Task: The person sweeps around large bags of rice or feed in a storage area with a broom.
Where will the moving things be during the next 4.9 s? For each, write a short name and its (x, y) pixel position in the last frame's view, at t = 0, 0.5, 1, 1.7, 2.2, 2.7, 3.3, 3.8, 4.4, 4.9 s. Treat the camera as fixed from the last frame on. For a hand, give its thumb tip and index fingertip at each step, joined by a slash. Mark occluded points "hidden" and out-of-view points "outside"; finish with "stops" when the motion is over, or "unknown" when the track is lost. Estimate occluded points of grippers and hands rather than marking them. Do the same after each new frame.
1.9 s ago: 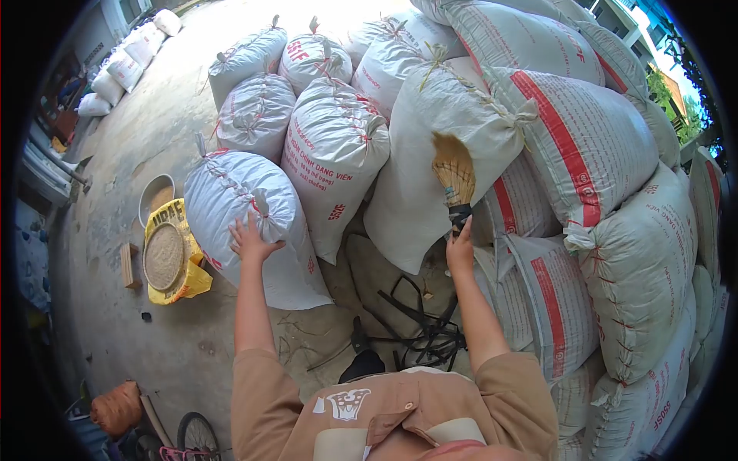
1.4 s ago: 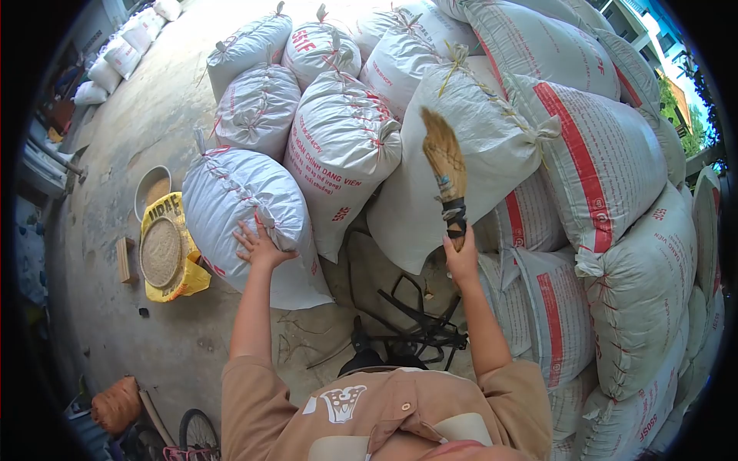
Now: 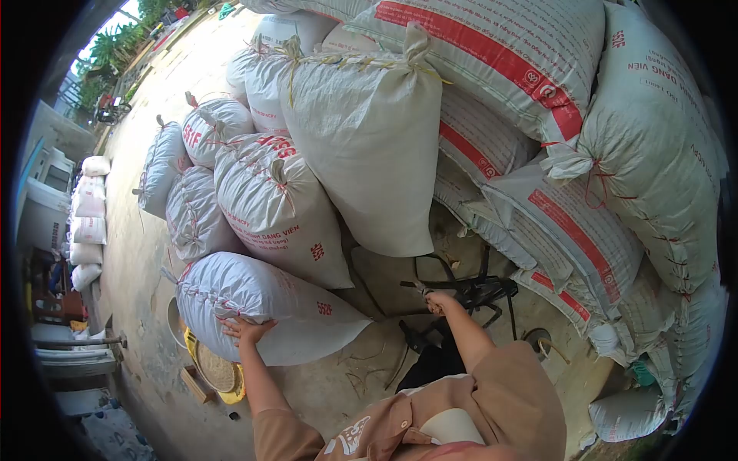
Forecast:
short straw hand broom: (422, 290) (470, 173) (427, 269) (438, 233) (422, 210) (442, 247) (416, 294) (351, 234) (371, 242) (366, 203)
left hand: (276, 325)/(231, 315) (274, 323)/(228, 314) (270, 326)/(224, 319) (261, 329)/(221, 318) (270, 326)/(228, 316) (267, 327)/(225, 318) (266, 327)/(221, 322) (273, 325)/(227, 313) stops
right hand: (422, 290)/(425, 294) (475, 216)/(445, 206) (426, 273)/(422, 287) (443, 243)/(434, 259) (438, 248)/(433, 247) (436, 268)/(431, 274) (416, 302)/(416, 314) (391, 285)/(386, 263) (393, 273)/(405, 261) (391, 256)/(396, 252)

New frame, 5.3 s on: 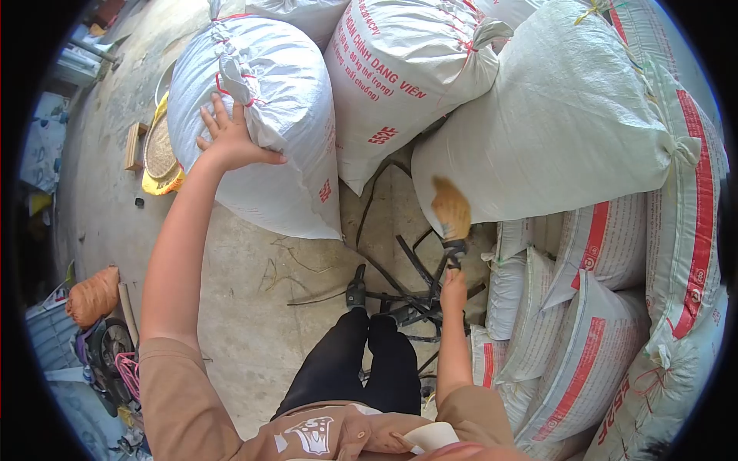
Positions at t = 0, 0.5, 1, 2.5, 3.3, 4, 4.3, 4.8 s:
short straw hand broom: (454, 230) (442, 189) (409, 241) (524, 141) outside (515, 4) stops
left hand: (278, 166)/(236, 95) (281, 167)/(235, 97) (279, 167)/(234, 101) (278, 165)/(229, 87) (286, 161)/(237, 96) (288, 158)/(237, 89) (252, 151)/(234, 102) unknown
right hand: (449, 272)/(458, 276) (429, 231)/(442, 230) (399, 265)/(404, 266) (501, 262)/(526, 225) outside outside outside (429, 6)/outside

